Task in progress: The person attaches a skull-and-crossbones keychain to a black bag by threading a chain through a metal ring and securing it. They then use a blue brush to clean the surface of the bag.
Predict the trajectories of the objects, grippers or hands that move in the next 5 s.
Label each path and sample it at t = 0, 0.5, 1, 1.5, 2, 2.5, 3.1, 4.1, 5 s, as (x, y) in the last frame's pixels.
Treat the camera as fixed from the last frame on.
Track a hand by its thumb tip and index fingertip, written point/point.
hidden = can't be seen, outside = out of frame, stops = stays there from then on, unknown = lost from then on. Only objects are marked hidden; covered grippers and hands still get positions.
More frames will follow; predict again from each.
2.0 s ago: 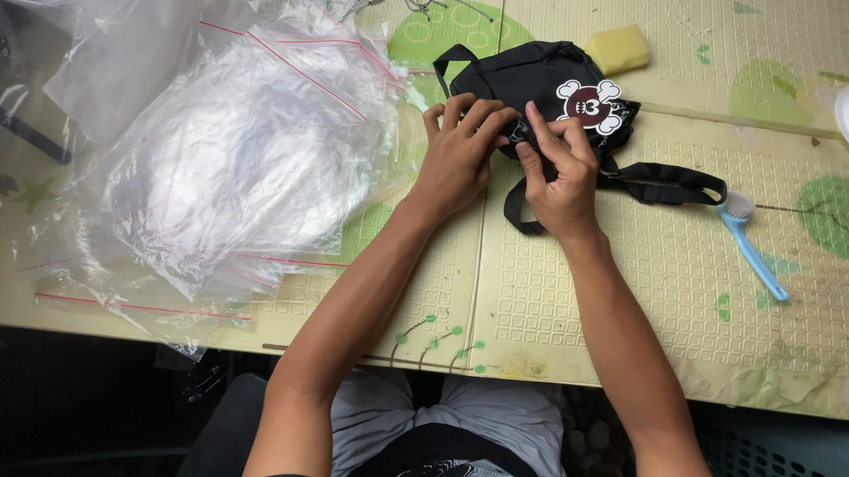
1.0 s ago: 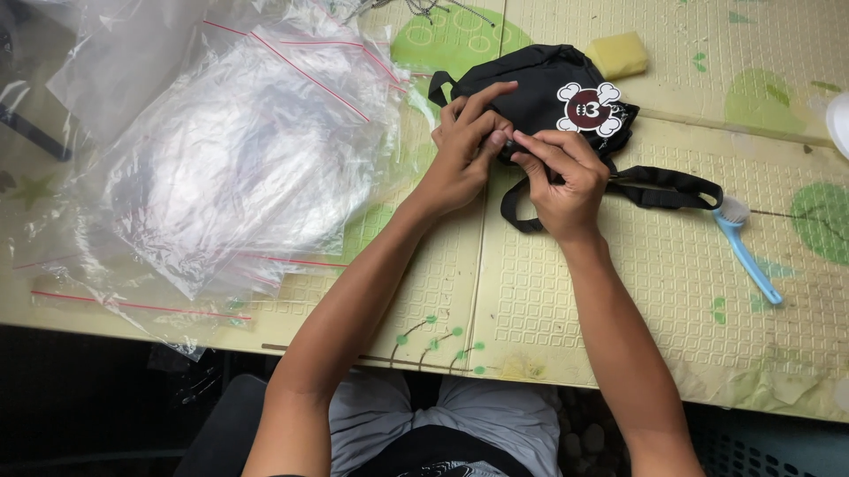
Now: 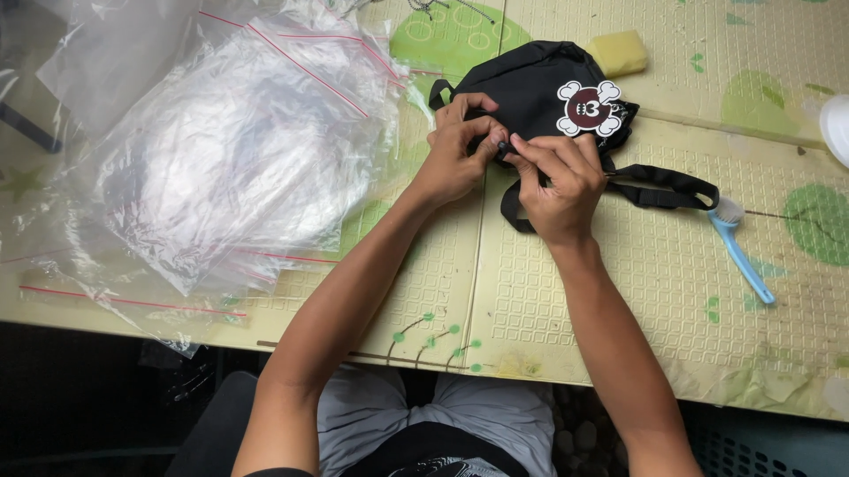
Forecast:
black zip bag with strap: (536, 97) (535, 97) (534, 98) (535, 101) (535, 104) (541, 103) (531, 102) (519, 103) (517, 103)
left hand: (502, 131)/(506, 147) (498, 126)/(505, 145) (494, 130)/(502, 145) (498, 138)/(503, 150) (503, 131)/(510, 135) (510, 151)/(522, 137) (513, 138)/(515, 128) (496, 147)/(506, 145) (491, 153)/(495, 155)
right hand: (508, 146)/(512, 139) (507, 146)/(509, 142) (505, 148)/(503, 151) (514, 142)/(514, 146) (495, 154)/(509, 142) (519, 140)/(528, 120) (528, 147)/(540, 124) (524, 148)/(527, 116) (513, 160)/(509, 127)

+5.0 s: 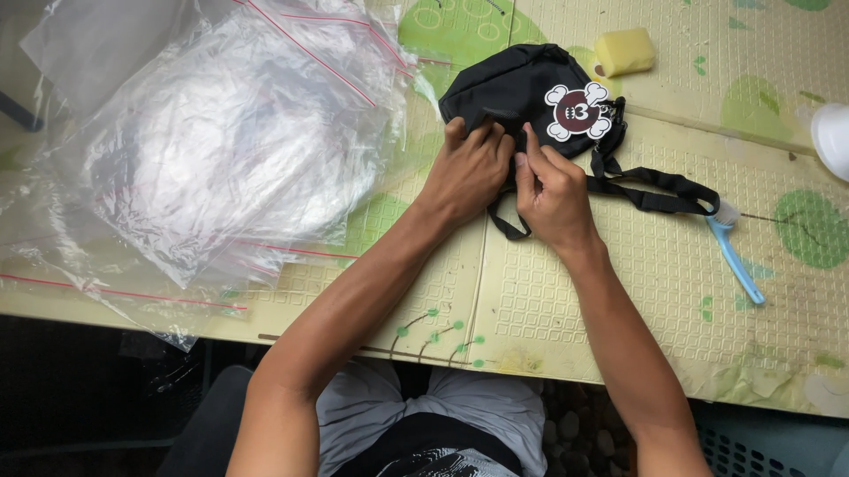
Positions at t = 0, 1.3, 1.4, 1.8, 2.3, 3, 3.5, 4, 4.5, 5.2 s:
black zip bag with strap: (528, 98) (524, 88) (520, 88) (531, 87) (510, 78) (505, 56) (517, 70) (595, 71) (599, 117) (569, 126)
skull-and-crossbones tag: (577, 111) (583, 107) (578, 108) (589, 111) (577, 86) (564, 71) (583, 67) (655, 25) (683, 132) (672, 158)
left hand: (498, 148)/(502, 151) (441, 119)/(470, 105) (434, 134)/(466, 108) (516, 134)/(530, 126) (516, 103)/(506, 108) (508, 132)/(506, 91) (517, 84)/(509, 87) (558, 79)/(569, 74) (588, 127)/(600, 126) (559, 157)/(562, 141)
right hand: (522, 156)/(520, 123) (534, 154)/(532, 139) (547, 140)/(550, 134) (597, 137)/(639, 131) (591, 178)/(598, 158) (591, 196)/(644, 141) (583, 172)/(584, 176) (549, 141)/(573, 107) (559, 135)/(553, 121) (538, 155)/(536, 158)

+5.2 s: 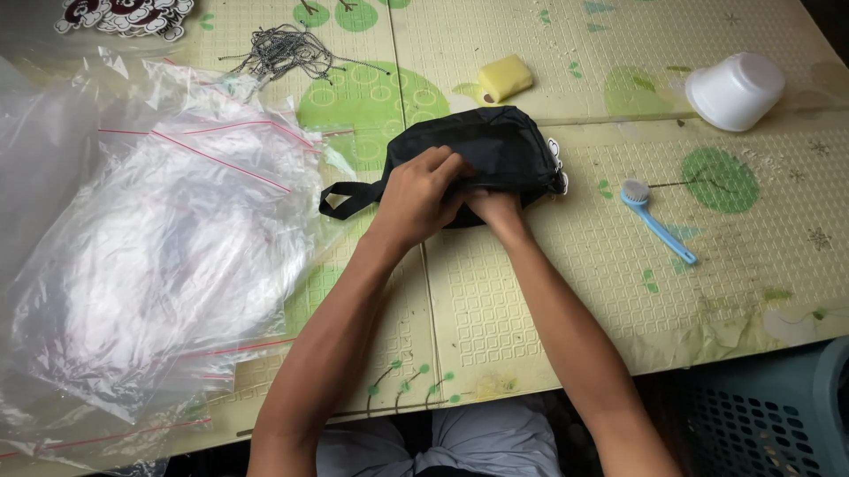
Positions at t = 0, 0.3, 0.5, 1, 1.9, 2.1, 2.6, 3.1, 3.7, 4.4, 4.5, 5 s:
black zip bag with strap: (468, 159) (471, 156) (462, 163) (459, 159) (454, 159) (455, 158) (449, 155) (447, 161) (452, 164) (440, 156) (439, 156) (432, 155)
skull-and-crossbones tag: (558, 166) (560, 179) (551, 185) (543, 181) (539, 151) (538, 146) (536, 146) (510, 149) (511, 150) (497, 147) (497, 147) (488, 148)
left hand: (466, 190)/(461, 177) (451, 187)/(452, 175) (432, 176)/(435, 171) (437, 200)/(452, 169) (453, 184)/(450, 158) (484, 192)/(455, 164) (460, 202)/(460, 182) (462, 220)/(458, 181) (475, 252)/(470, 190) (421, 170)/(430, 163) (432, 172)/(439, 172) (468, 197)/(455, 173)
right hand: (452, 190)/(454, 192) (442, 192)/(453, 192) (462, 234)/(477, 196) (442, 200)/(449, 192) (515, 206)/(545, 171) (510, 199)/(536, 172) (501, 193)/(530, 166) (509, 167)/(529, 156) (518, 170)/(533, 162) (508, 189)/(509, 161) (503, 189)/(512, 165) (495, 187)/(513, 179)

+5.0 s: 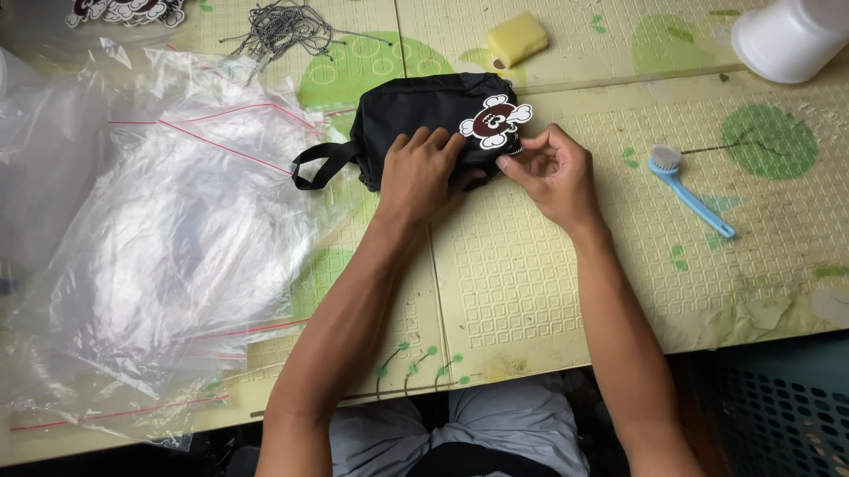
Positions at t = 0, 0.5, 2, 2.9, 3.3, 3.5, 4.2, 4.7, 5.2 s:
black zip bag with strap: (435, 131) (429, 145) (483, 129) (482, 128) (479, 130) (479, 131) (473, 132) (474, 132) (481, 133)
skull-and-crossbones tag: (495, 121) (491, 142) (558, 118) (562, 131) (567, 135) (557, 125) (563, 141) (568, 152) hidden
blue cleaning brush: (690, 193) (690, 193) (690, 193) (690, 193) (690, 193) (690, 193) (545, 134) (520, 68) (539, 128)
left hand: (475, 174)/(459, 149) (460, 161)/(467, 158) (412, 159)/(411, 132) (447, 138)/(448, 134) (498, 197)/(516, 151) (508, 192)/(509, 156) (457, 172)/(408, 102) (454, 189)/(410, 101) (436, 195)/(452, 145)
right hand: (504, 162)/(523, 153) (475, 177)/(514, 126) (517, 164)/(562, 128) (513, 204)/(614, 105) (507, 198)/(519, 145) (523, 191)/(534, 127) (544, 144)/(546, 113) (518, 69)/(539, 56) (548, 127)/(562, 126)

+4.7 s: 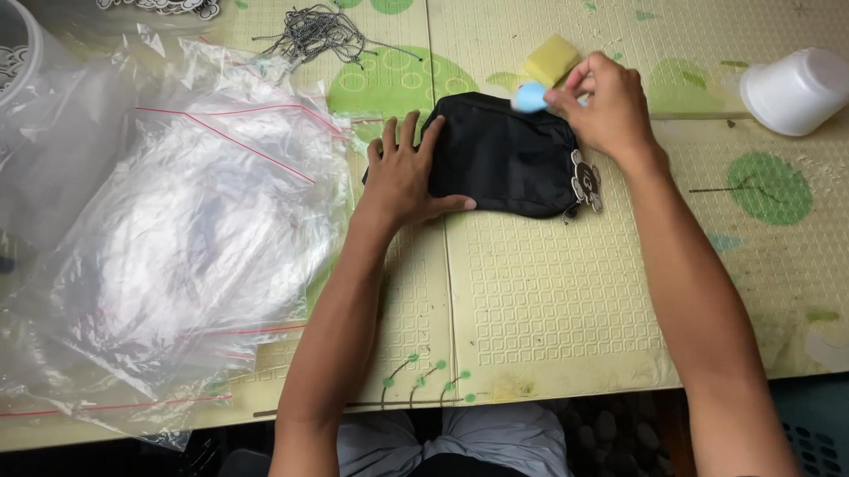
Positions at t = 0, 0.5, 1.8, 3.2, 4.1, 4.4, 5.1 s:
black zip bag with strap: (499, 154) (504, 155) (531, 149) (501, 169) (497, 214) (501, 211) (509, 214)
skull-and-crossbones tag: (586, 182) hidden hidden (569, 129) (574, 153) (573, 157) (581, 169)
blue cleaning brush: (550, 98) (563, 157) (643, 150) (537, 213) (569, 172) (614, 214) (486, 238)
left hand: (474, 207)/(439, 117) (454, 211)/(475, 164) (469, 175)/(474, 158) (446, 122)/(448, 133) (451, 169)/(462, 163) (451, 173)/(464, 162) (449, 183)/(458, 176)
right hand: (547, 98)/(568, 88) (570, 156)/(585, 156) (656, 160)/(652, 142) (541, 225)/(531, 206) (573, 180)/(568, 165) (617, 224)/(611, 208) (486, 242)/(478, 232)

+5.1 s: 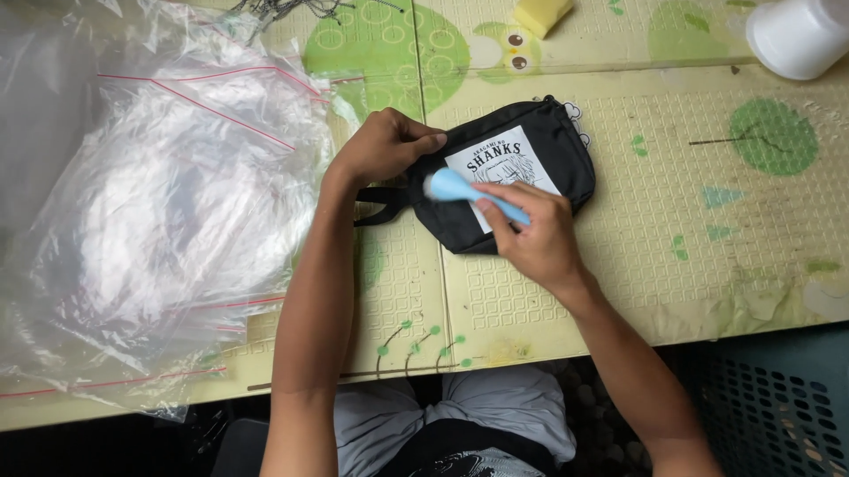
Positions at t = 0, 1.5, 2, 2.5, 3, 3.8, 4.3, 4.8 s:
black zip bag with strap: (501, 174) (500, 190) (499, 189) (501, 176) (505, 150) (485, 202) (502, 213) (480, 196)
skull-and-crossbones tag: (576, 122) (583, 145) (584, 145) (585, 141) (584, 148) (583, 159) (598, 146) hidden
blue cleaning brush: (475, 196) (571, 252) (546, 274) (561, 248) (558, 236) (666, 178) (681, 205) (681, 205)
left hand: (437, 142)/(446, 136) (447, 148)/(456, 151) (447, 148)/(447, 161) (440, 138)/(441, 138) (420, 137)/(430, 138) (434, 139)/(447, 150) (443, 127)/(461, 144) (432, 106)/(451, 122)
right hand: (476, 202)/(467, 191) (577, 266)/(566, 247) (547, 285)/(546, 263) (568, 257)/(571, 238) (564, 251)/(568, 228) (664, 183)/(670, 172) (589, 156)/(589, 111) (584, 170)/(563, 134)

